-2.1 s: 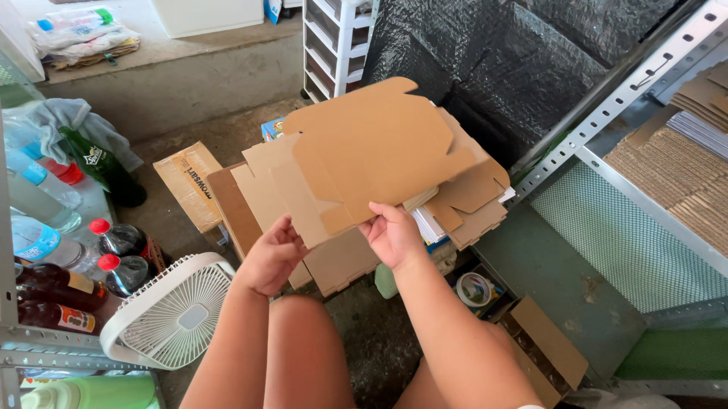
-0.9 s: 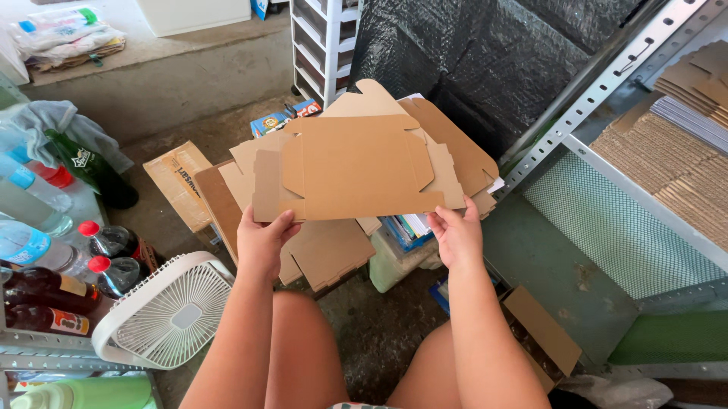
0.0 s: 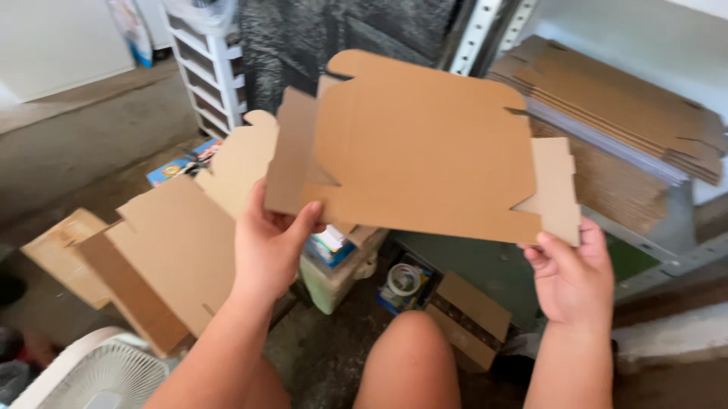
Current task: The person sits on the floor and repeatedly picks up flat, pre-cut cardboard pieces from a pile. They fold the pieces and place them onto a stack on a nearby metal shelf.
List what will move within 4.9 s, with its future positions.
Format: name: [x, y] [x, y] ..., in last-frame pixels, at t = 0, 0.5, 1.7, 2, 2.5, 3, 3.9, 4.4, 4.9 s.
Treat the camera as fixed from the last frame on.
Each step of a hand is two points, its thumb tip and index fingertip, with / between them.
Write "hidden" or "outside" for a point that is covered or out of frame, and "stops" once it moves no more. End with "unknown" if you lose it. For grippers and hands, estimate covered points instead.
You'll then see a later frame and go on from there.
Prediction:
flat brown die-cut cardboard box blank: [423, 151] outside [695, 79] [694, 78] [690, 77] [489, 65] stops
flat brown die-cut cardboard box blank: [210, 216] [210, 216] [210, 216] [210, 216] [210, 216] [210, 216] [249, 216] [265, 214] [273, 211]
left hand: [317, 203]/[296, 177] [524, 91]/[501, 44] [541, 85]/[533, 67] [538, 85]/[532, 72] [535, 86]/[531, 71] [489, 112]/[496, 95] [224, 250]/[218, 241] [226, 258]/[216, 249] [218, 259]/[209, 254]
right hand: [540, 237]/[562, 216] outside [717, 144]/[719, 140] [713, 149]/[714, 146] [711, 149]/[716, 149] [707, 139]/outside [335, 182]/[338, 161] [328, 183]/[335, 158] [330, 182]/[332, 163]

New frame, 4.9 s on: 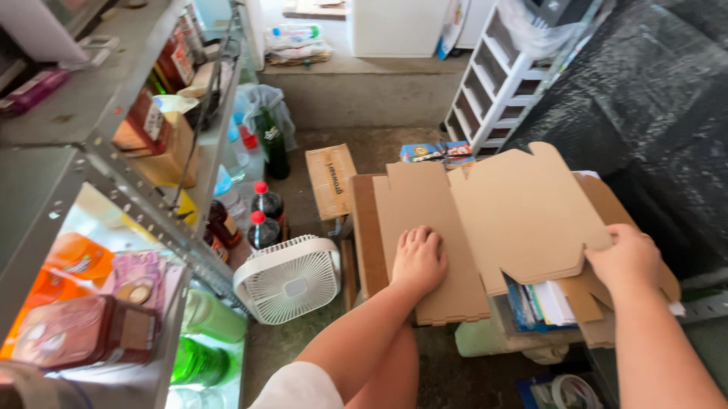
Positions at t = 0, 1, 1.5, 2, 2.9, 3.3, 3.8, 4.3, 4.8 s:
flat brown die-cut cardboard box blank: [472, 227] [470, 232] [422, 224] [416, 229] [431, 233] [437, 231] [473, 231] [525, 228] outside
left hand: [443, 253]/[437, 244] [435, 247]/[429, 233] [348, 196]/[383, 205] [388, 231]/[376, 220] [387, 232]/[378, 227] [379, 220]/[378, 221] [406, 217]/[400, 201] [464, 231]/[446, 210] [545, 262]/[528, 225]
right hand: [588, 250]/[603, 233] [568, 247]/[522, 228] [460, 266]/[466, 251] [451, 279]/[467, 259] [478, 268]/[479, 253] [492, 271]/[489, 250] [623, 282]/[558, 259] [566, 287]/[587, 278] outside

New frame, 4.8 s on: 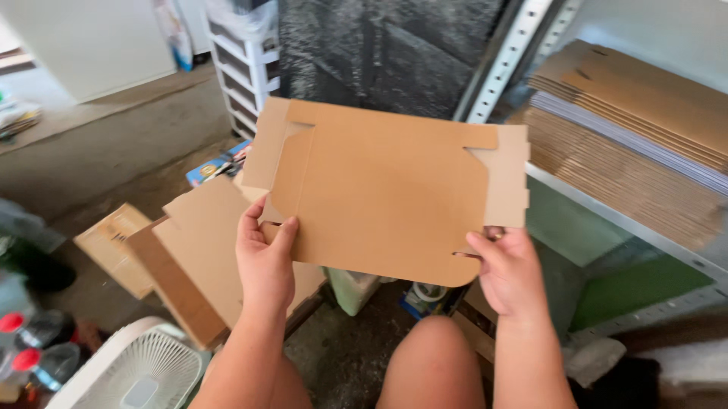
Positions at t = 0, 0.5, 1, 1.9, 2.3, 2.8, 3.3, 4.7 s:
flat brown die-cut cardboard box blank: [384, 191] outside outside outside outside outside outside [449, 85]
flat brown die-cut cardboard box blank: [222, 239] [222, 239] [222, 239] [222, 239] [222, 239] [222, 239] [222, 239] [253, 222]
left hand: [291, 221]/[267, 199] [531, 151]/[499, 131] [659, 91]/[637, 50] [623, 95]/[602, 68] [618, 98]/[598, 71] [613, 97]/[594, 76] [615, 92]/[601, 62] [262, 247]/[250, 236]
right hand: [466, 236]/[484, 204] outside outside outside outside outside outside [348, 185]/[358, 161]

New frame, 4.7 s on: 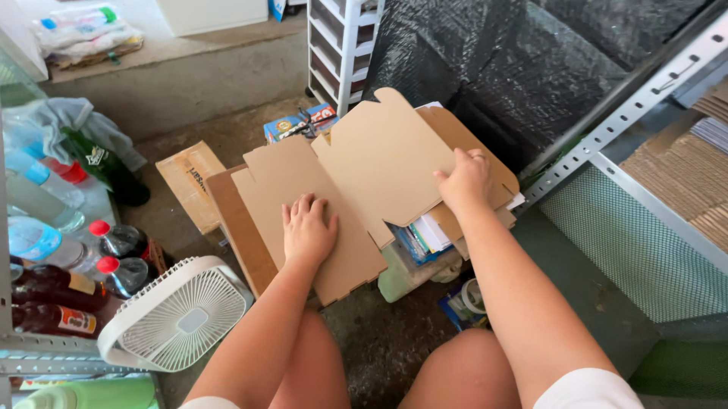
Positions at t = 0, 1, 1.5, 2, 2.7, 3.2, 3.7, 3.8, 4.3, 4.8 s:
flat brown die-cut cardboard box blank: [344, 195] [347, 199] [341, 195] [330, 202] [287, 215] [289, 222] [293, 222] [292, 221] [321, 168] [399, 152]
left hand: [336, 219]/[326, 204] [331, 218]/[324, 206] [325, 188]/[325, 185] [334, 151]/[324, 164] [253, 237]/[247, 250] [255, 245]/[250, 257] [257, 243]/[247, 242] [254, 242]/[244, 241] [274, 247]/[271, 229] [339, 203]/[342, 199]
right hand: [438, 176]/[456, 152] [409, 205]/[417, 189] [394, 218]/[395, 203] [369, 239]/[364, 221] [366, 256]/[367, 234] [366, 249]/[369, 233] [348, 213]/[349, 216] [344, 217]/[344, 216] [351, 198]/[354, 180] [381, 193]/[388, 186]

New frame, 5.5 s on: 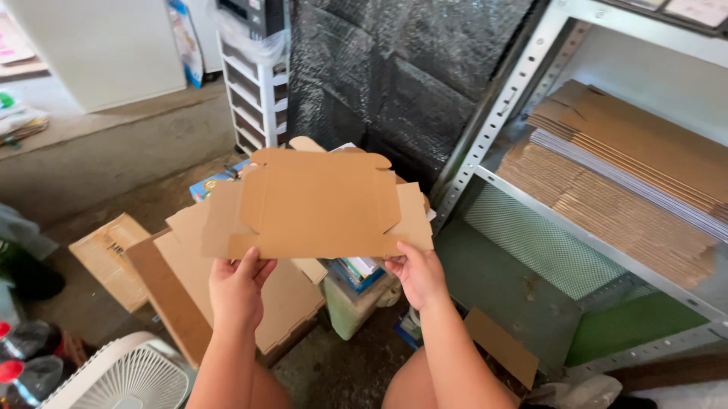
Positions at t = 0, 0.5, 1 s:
flat brown die-cut cardboard box blank: [320, 208] [410, 202] [667, 213]
left hand: [254, 248]/[247, 242] [327, 243]/[309, 224] [536, 206]/[519, 194]
right hand: [397, 241]/[395, 235] [505, 277]/[510, 249] outside

